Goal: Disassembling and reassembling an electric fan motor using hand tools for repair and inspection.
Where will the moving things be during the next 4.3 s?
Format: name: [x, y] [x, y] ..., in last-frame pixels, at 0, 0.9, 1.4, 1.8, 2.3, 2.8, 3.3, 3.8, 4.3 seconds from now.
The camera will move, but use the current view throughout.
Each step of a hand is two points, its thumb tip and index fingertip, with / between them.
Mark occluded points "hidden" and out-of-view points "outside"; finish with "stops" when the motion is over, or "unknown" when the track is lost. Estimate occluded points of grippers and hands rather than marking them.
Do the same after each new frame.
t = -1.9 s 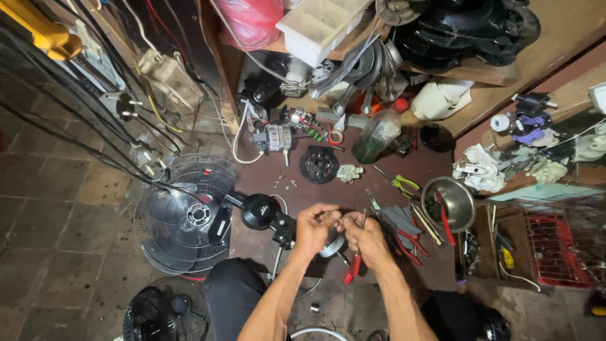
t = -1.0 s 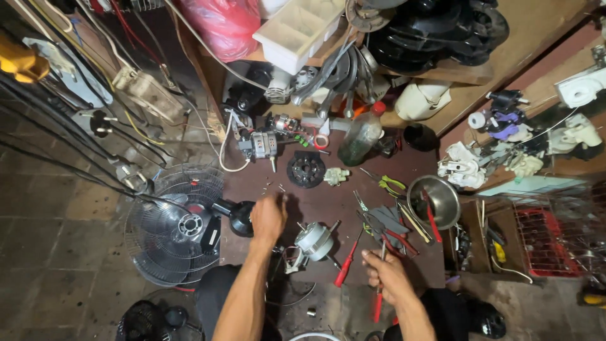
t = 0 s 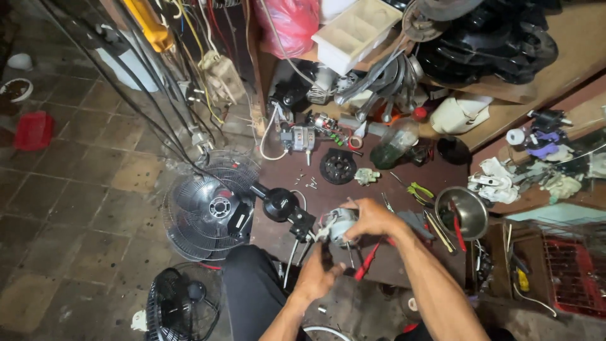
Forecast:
silver electric fan motor: [342, 227] [337, 240] [339, 243] [343, 249] [342, 249] [341, 248] [342, 248] [339, 244] [340, 242]
red-handled screwdriver with bare steel shaft: [378, 266] [365, 279] [391, 277] [363, 262] [363, 264] [372, 272] [357, 253] [360, 246] [361, 245]
left hand: [341, 267]/[324, 242] [341, 249]/[317, 227] [340, 258]/[337, 225] [339, 258]/[337, 226] [338, 259]/[336, 228] [345, 256]/[336, 229] [344, 255]/[337, 227] [349, 254]/[337, 225] [355, 257]/[339, 227]
right hand: [350, 238]/[341, 214] [357, 232]/[362, 250] [389, 269]/[387, 256] [368, 276]/[362, 260] [365, 271]/[360, 259] [370, 259]/[356, 262] [363, 267]/[363, 254] [368, 255]/[368, 251] [361, 251]/[367, 247]

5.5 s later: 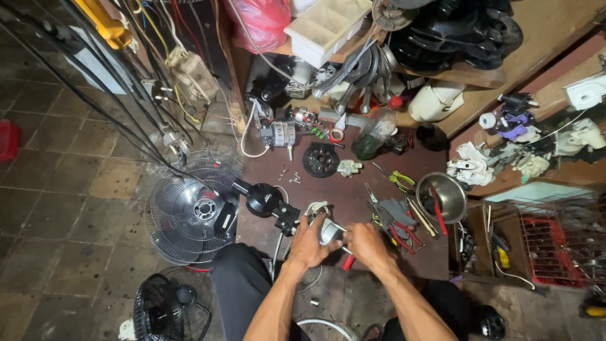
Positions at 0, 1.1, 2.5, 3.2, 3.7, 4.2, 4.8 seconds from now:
silver electric fan motor: [327, 231] [327, 230] [328, 242] [322, 243] [324, 244] [325, 232] [328, 224]
red-handled screwdriver with bare steel shaft: [347, 231] [367, 236] [342, 230] hidden hidden hidden [363, 247]
small silver screw: hidden hidden [330, 226] [299, 190] [303, 180] [305, 186] [305, 186]
left hand: [341, 245]/[325, 217] [339, 248]/[325, 217] [329, 233]/[329, 227] [301, 192]/[299, 189] [305, 187]/[307, 182] [300, 244]/[306, 237] [335, 238]/[316, 222]
right hand: [346, 238]/[345, 240] [347, 233]/[346, 232] [337, 234]/[336, 231] [323, 248]/[332, 233] [323, 248]/[337, 233] [320, 246]/[330, 234] [367, 231]/[364, 222]

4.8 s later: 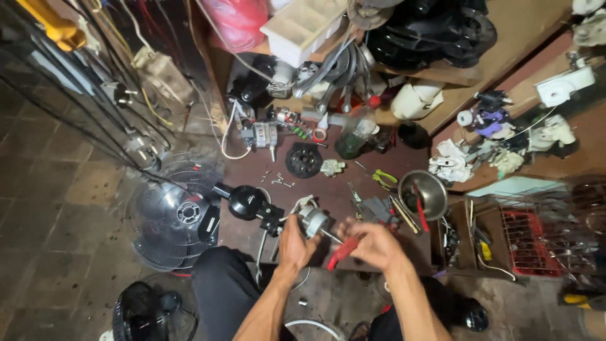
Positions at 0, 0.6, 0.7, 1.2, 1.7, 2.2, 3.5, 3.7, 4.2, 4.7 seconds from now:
left hand: [321, 236]/[302, 221] [320, 234]/[307, 219] [322, 231]/[306, 217] [323, 238]/[309, 224] [322, 237]/[308, 223] [323, 239]/[309, 224] [302, 235]/[309, 229] [300, 235]/[310, 229] stops
right hand: [352, 228]/[349, 219] [344, 253]/[340, 243] [344, 254]/[341, 244] [341, 237]/[337, 239] [344, 247]/[345, 246] [335, 241]/[341, 241] [329, 247]/[332, 245] [329, 243]/[335, 238] stops

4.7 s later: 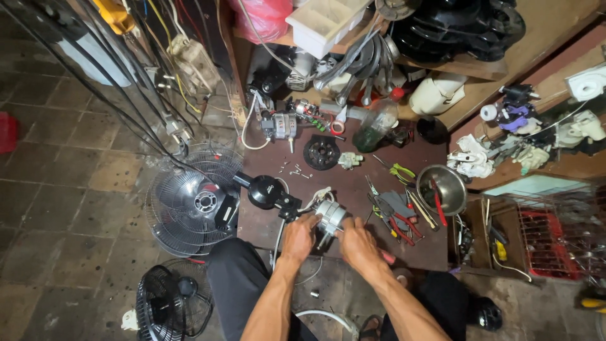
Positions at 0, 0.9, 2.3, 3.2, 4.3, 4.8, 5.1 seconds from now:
silver electric fan motor: [330, 216] [332, 220] [330, 233] [330, 233] [333, 225] stops
red-handled screwdriver with bare steel shaft: [364, 242] [359, 249] [355, 205] [359, 214] stops
red cleaning brush: [438, 204] [438, 204] [438, 204] [438, 204] [416, 227] [352, 252] [351, 248]
left hand: [309, 228]/[322, 218] [321, 232]/[324, 228] [308, 191]/[311, 187] [311, 260]/[307, 257] [329, 257]/[327, 255] stops
right hand: [337, 235]/[346, 231] [331, 239]/[337, 233] [349, 211]/[354, 207] [427, 241]/[432, 238] [422, 250]/[418, 248] [360, 263]/[360, 257] [364, 258]/[359, 253]

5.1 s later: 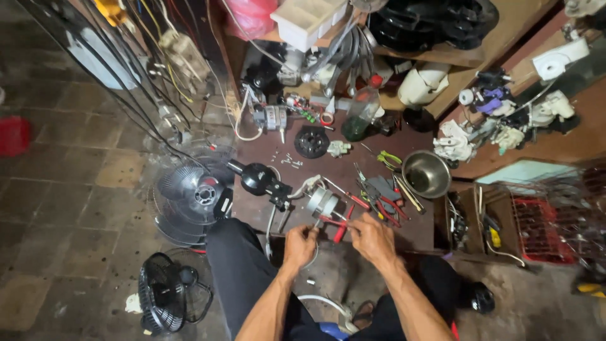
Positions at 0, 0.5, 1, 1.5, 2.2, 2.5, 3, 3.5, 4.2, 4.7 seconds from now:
red cleaning brush: [339, 223] [335, 219] [334, 229] [338, 230] [429, 187] stops
gray sandpaper sheet: [382, 188] [382, 188] [382, 188] [382, 188] [382, 188] [384, 181] [368, 209] [325, 224] [327, 218] [331, 216]
left hand: [316, 229]/[317, 232] [315, 229]/[314, 230] [319, 233]/[310, 226] [321, 236]/[309, 223] [318, 235]/[311, 218] stops
right hand: [352, 232]/[348, 228] [347, 226]/[345, 223] [341, 237]/[340, 234] [347, 239]/[347, 234] [391, 193]/[377, 170] [392, 185]/[391, 176] [377, 214]/[383, 207] [329, 214]/[329, 219] [329, 215]/[330, 211] [333, 215]/[334, 208]

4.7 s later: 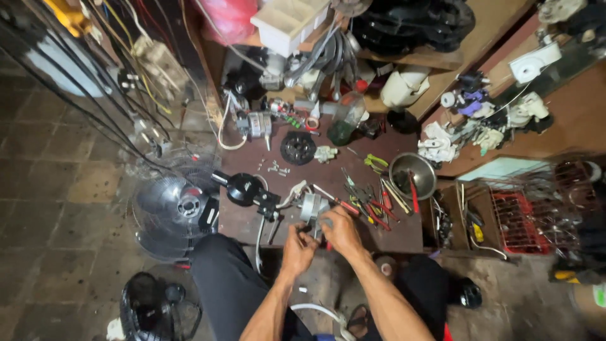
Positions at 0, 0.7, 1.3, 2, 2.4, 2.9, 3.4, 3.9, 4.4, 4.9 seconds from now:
silver electric fan motor: [314, 208] [310, 209] [317, 210] [305, 212] [308, 219] [306, 225] stops
gray sandpaper sheet: [321, 224] [321, 229] [340, 237] [331, 243] [328, 224] hidden hidden hidden hidden hidden
left hand: [317, 242]/[305, 229] [322, 209]/[302, 203] [331, 220]/[303, 207] [287, 214]/[319, 220] [299, 223]/[311, 227] [277, 212]/[297, 210] [282, 214]/[295, 214] [283, 210]/[295, 214] stops
right hand: [323, 223]/[324, 216] [327, 230]/[320, 217] [353, 238]/[349, 225] [334, 228]/[326, 229] [314, 228]/[323, 211] [295, 242]/[313, 211] [294, 244]/[315, 213] [298, 244]/[318, 214] stops

